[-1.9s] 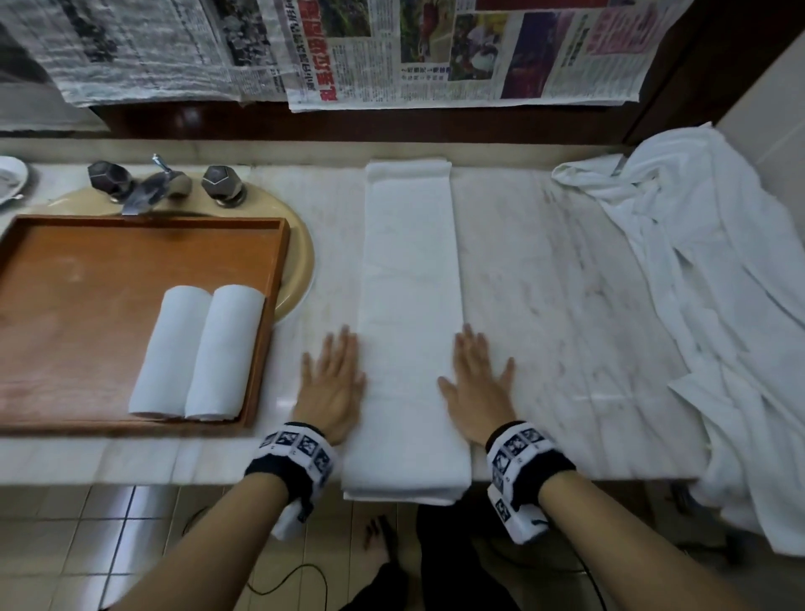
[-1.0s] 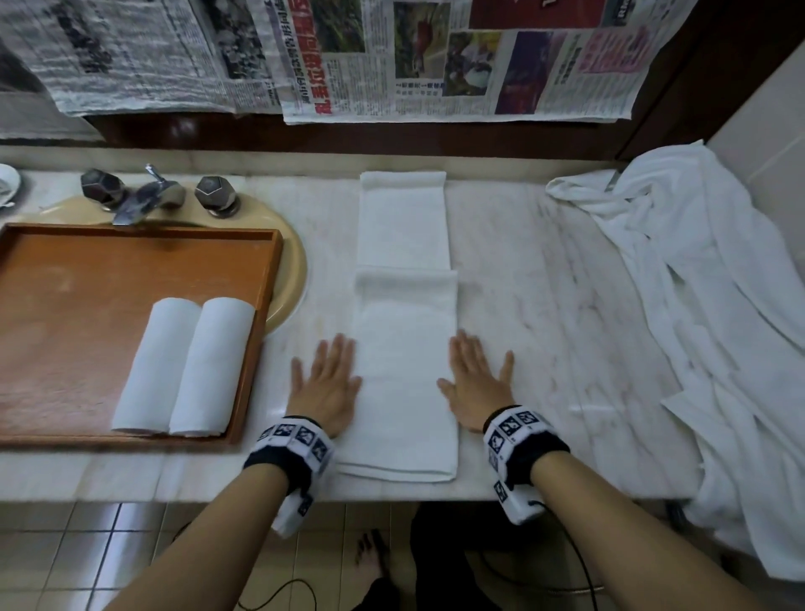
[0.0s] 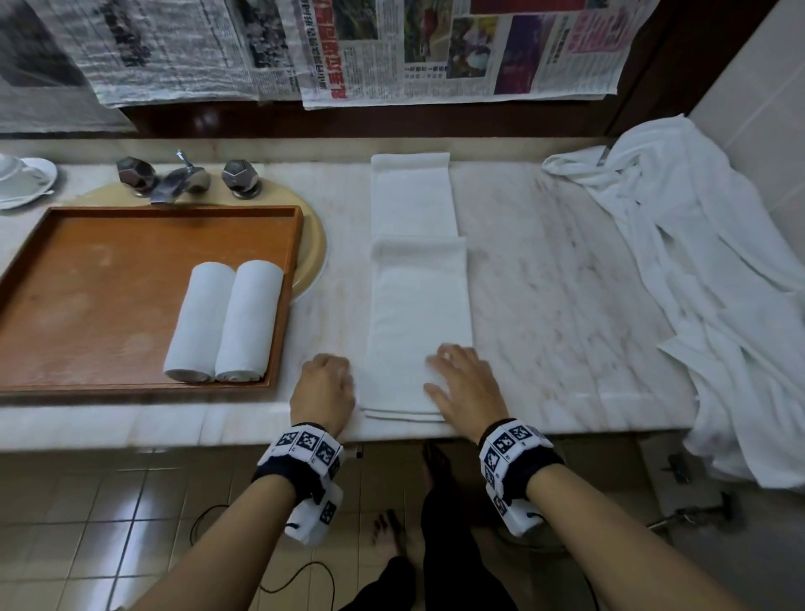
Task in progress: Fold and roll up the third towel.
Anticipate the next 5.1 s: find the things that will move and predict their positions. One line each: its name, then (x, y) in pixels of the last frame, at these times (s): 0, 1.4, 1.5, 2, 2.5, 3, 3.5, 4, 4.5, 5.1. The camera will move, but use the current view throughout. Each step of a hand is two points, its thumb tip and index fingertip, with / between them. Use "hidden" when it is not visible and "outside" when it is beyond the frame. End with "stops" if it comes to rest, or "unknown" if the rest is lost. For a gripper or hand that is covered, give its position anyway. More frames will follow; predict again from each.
white hand towel: (418, 292) (420, 295) (420, 294) (421, 308) (424, 312) (421, 300) (419, 297) (418, 285) stops
left hand: (346, 374)/(348, 365) (355, 391)/(363, 388) (363, 380)/(359, 366) (411, 349)/(395, 363) (409, 328)/(382, 305) (383, 288)/(354, 282) (407, 276)/(395, 251) (391, 288)/(382, 262) (346, 345)/(330, 319) (376, 370)/(377, 341)
right hand: (423, 386)/(426, 361) (436, 408)/(425, 406) (443, 394)/(430, 386) (458, 358)/(451, 353) (457, 343)/(449, 325) (465, 314)/(450, 286) (447, 293)/(443, 260) (455, 296)/(461, 267) (470, 339)/(489, 311) (458, 373)/(469, 335)

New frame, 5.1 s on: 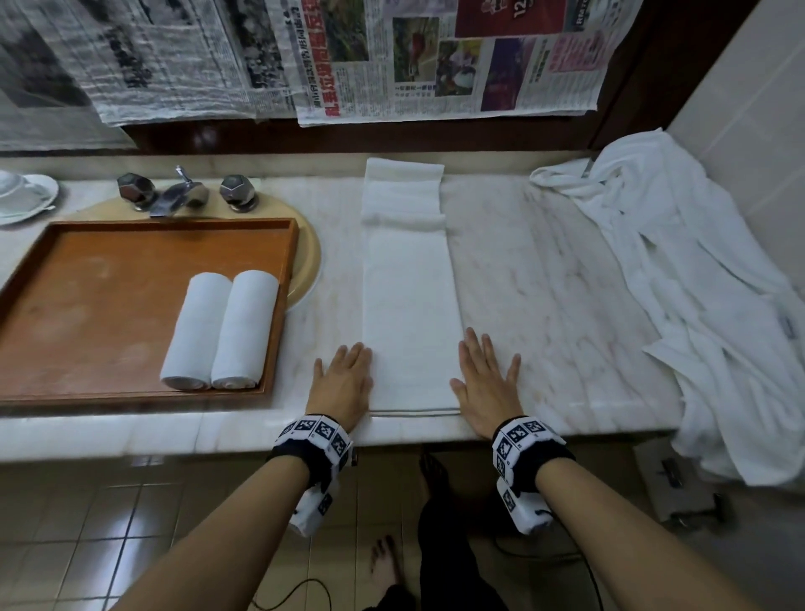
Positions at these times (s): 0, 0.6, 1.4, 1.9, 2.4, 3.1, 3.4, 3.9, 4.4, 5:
left hand: (370, 375)/(371, 347) (382, 405)/(385, 400) (377, 388)/(379, 386) (384, 401)/(381, 401) (384, 389)/(382, 382) (372, 379)/(383, 380) (396, 392)/(385, 383) (388, 383)/(389, 374) (385, 376)/(391, 377) (387, 383)/(394, 375)
right hand: (451, 378)/(460, 341) (457, 400)/(450, 396) (467, 387)/(462, 393) (442, 417)/(451, 409) (455, 384)/(448, 382) (462, 375)/(455, 380) (450, 413)/(451, 402) (458, 383)/(449, 379) (449, 383)/(450, 387) (454, 383)/(446, 379)

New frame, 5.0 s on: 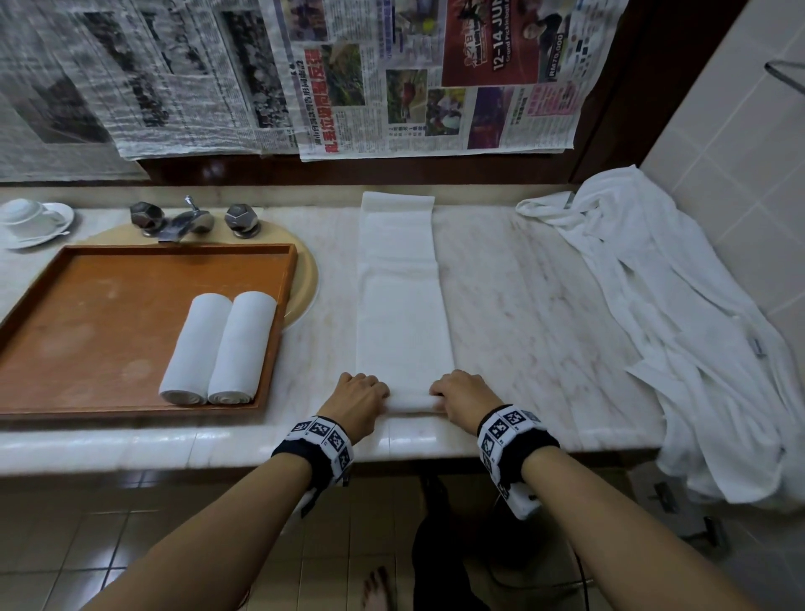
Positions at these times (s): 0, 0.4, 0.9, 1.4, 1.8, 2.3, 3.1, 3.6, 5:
white hand towel: (401, 314) (402, 313) (402, 311) (401, 316) (402, 315) (401, 316) (403, 311) (404, 328) (399, 334)
left hand: (377, 400)/(384, 393) (376, 388)/(385, 389) (382, 399)/(385, 388) (379, 398)/(388, 392) (381, 387)/(386, 390) (386, 400)/(394, 392) (390, 381)/(399, 383) (381, 426)/(396, 406) (380, 422)/(399, 397)
right hand: (441, 401)/(434, 397) (440, 391)/(440, 391) (435, 401)/(425, 390) (435, 397)/(429, 390) (432, 430)/(426, 416) (430, 412)/(416, 399) (423, 417)/(410, 385) (428, 411)/(410, 394) (425, 414)/(411, 386)

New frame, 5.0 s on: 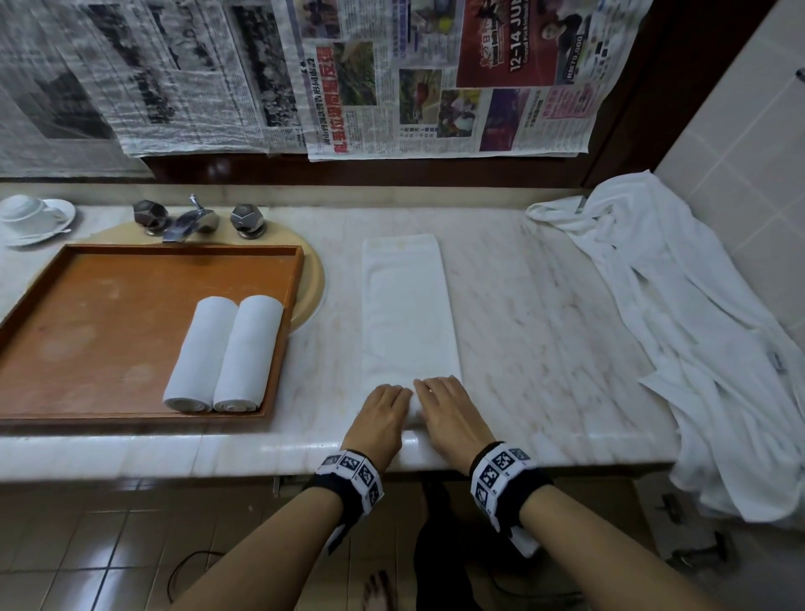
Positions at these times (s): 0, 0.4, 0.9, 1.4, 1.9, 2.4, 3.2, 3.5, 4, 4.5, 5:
white hand towel: (409, 341) (413, 345) (412, 344) (411, 350) (415, 354) (415, 360) (416, 363) (421, 370) (423, 372) (423, 371) (424, 354)
left hand: (389, 431)/(408, 406) (390, 429)/(409, 401) (395, 404)/(408, 388) (391, 408)/(405, 400) (399, 397)/(412, 386) (398, 428)/(413, 399) (405, 396)/(417, 380) (405, 422)/(422, 390) (404, 410)/(418, 382) (405, 381)/(419, 361) (403, 388)/(409, 342)
right hand: (435, 424)/(421, 394) (436, 408)/(414, 384) (435, 406)/(423, 392) (442, 410)/(423, 397) (432, 435)/(424, 397) (426, 397)/(419, 378) (446, 415)/(428, 376) (439, 387)/(426, 372) (432, 389)/(423, 372) (449, 402)/(429, 363) (433, 354)/(425, 331)

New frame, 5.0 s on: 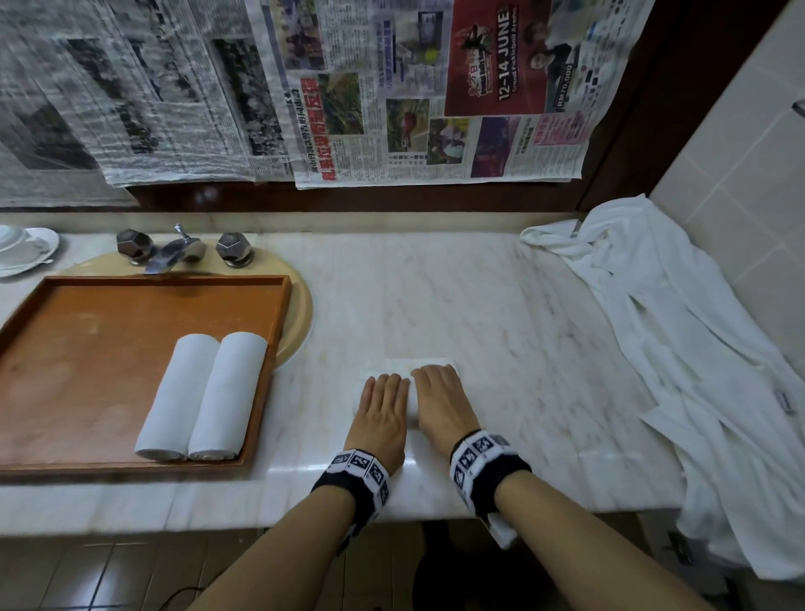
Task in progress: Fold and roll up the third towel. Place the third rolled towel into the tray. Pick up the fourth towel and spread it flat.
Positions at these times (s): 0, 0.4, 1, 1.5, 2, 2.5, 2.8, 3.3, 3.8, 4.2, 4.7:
white hand towel: (411, 397) (412, 390) (412, 368) (244, 340) (117, 392) (135, 393) (135, 394) (128, 393) (131, 379) stops
white hand towel: (708, 372) (708, 372) (708, 372) (708, 372) (708, 372) (708, 372) (708, 372) (708, 372) (708, 372) (708, 372) (686, 390)
left hand: (391, 428)/(398, 379) (402, 411)/(399, 350) (413, 390)/(403, 350) (251, 379)/(233, 334) (136, 375)/(119, 400) (150, 374)/(134, 407) (150, 377)/(142, 407) (132, 359)/(115, 382) (357, 297)/(357, 295) (676, 368)/(679, 360) (787, 387)/outside
right hand: (423, 393)/(415, 367) (420, 415)/(416, 346) (413, 392)/(419, 355) (239, 373)/(249, 313) (208, 390)/(260, 356) (207, 388)/(262, 363) (206, 389)/(263, 363) (216, 366)/(263, 351) (374, 314)/(386, 300) (720, 421)/(743, 395) outside

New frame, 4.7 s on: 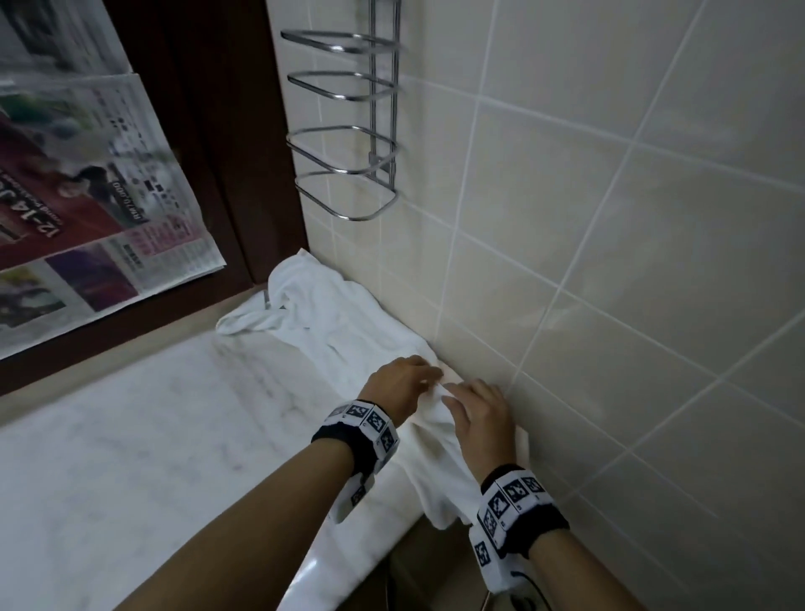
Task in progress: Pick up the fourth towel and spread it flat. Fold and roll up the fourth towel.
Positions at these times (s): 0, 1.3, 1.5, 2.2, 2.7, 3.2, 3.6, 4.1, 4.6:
white hand towel: (409, 391) outside outside outside outside (97, 562) (164, 566) (161, 554) (156, 553)

